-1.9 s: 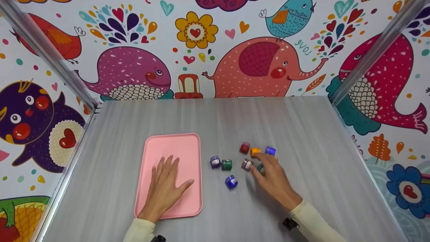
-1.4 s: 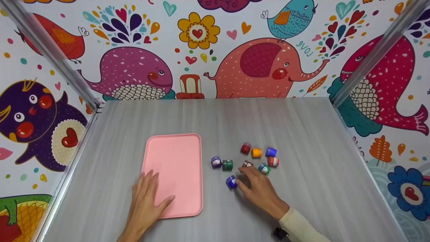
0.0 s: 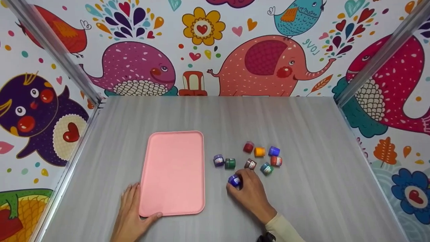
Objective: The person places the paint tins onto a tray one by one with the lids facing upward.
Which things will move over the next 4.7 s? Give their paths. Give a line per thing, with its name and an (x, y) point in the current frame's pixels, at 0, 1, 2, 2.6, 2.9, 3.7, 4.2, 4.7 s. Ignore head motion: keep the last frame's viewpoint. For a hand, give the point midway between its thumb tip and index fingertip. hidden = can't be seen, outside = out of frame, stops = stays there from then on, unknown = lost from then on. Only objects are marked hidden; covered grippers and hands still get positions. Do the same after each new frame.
dark blue paint tin: (234, 180) (229, 179) (208, 178) (187, 185) (176, 188) (161, 190) stops
right hand: (231, 183) (228, 182) (205, 183) (186, 190) (174, 193) (160, 195) (169, 188) (196, 175)

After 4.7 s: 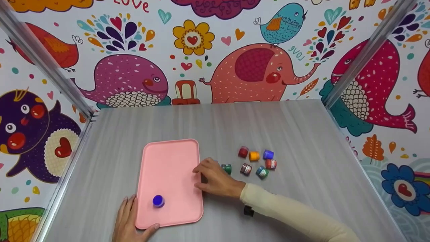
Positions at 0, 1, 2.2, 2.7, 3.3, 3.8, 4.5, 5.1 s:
dark green paint tin: (226, 169) (226, 170) (219, 164) (205, 167) (191, 173) (179, 179) (165, 189) (164, 187)
right hand: (193, 182) (221, 173) (216, 168) (202, 171) (187, 178) (177, 184) (163, 194) (162, 192)

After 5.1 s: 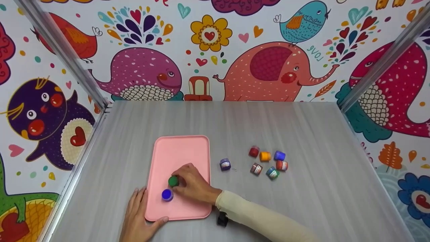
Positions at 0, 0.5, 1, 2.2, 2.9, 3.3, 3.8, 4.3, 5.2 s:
purple paint tin: (225, 164) (225, 164) hidden (225, 163) (224, 167) (217, 174) (199, 187) (187, 195) (185, 196)
right hand: (171, 186) (186, 179) (207, 169) (222, 165) (221, 171) (214, 178) (198, 191) (187, 199) (196, 195)

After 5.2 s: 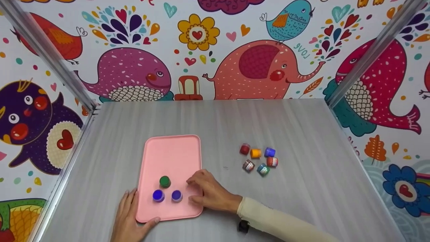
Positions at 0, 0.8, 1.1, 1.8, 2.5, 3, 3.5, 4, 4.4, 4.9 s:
brown paint tin: (249, 165) (249, 165) (248, 166) (248, 167) (234, 164) (222, 165) (209, 168) (196, 170) (183, 178) (180, 180)
right hand: (187, 195) (223, 178) (235, 172) (246, 170) (232, 169) (219, 169) (206, 173) (194, 175) (181, 183) (177, 185)

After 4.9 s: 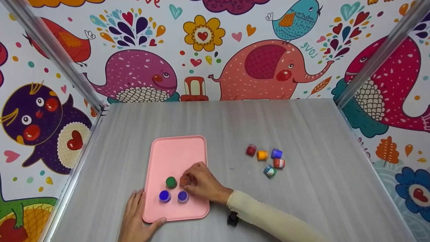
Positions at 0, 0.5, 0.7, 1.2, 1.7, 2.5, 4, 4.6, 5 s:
dark red paint tin: (251, 150) (251, 150) (251, 150) (251, 150) (251, 150) (249, 152) (224, 151) (203, 154) (187, 161)
right hand: (183, 185) (193, 177) (202, 171) (226, 154) (248, 145) (248, 153) (222, 156) (200, 160) (185, 167)

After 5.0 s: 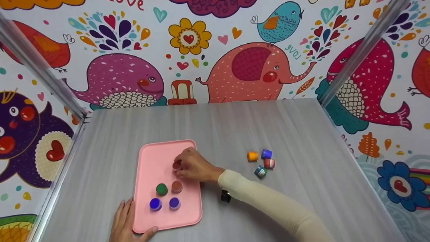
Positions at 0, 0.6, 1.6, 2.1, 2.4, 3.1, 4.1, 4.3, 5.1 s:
dark red paint tin: (177, 166) (165, 173) stops
orange paint tin: (253, 156) (253, 156) (253, 156) (253, 156) (252, 156) (251, 158) (253, 156) (251, 156) (239, 159)
right hand: (175, 173) (163, 179) (187, 169) (208, 161) (219, 155) (246, 154) (252, 161) (251, 161) (238, 164)

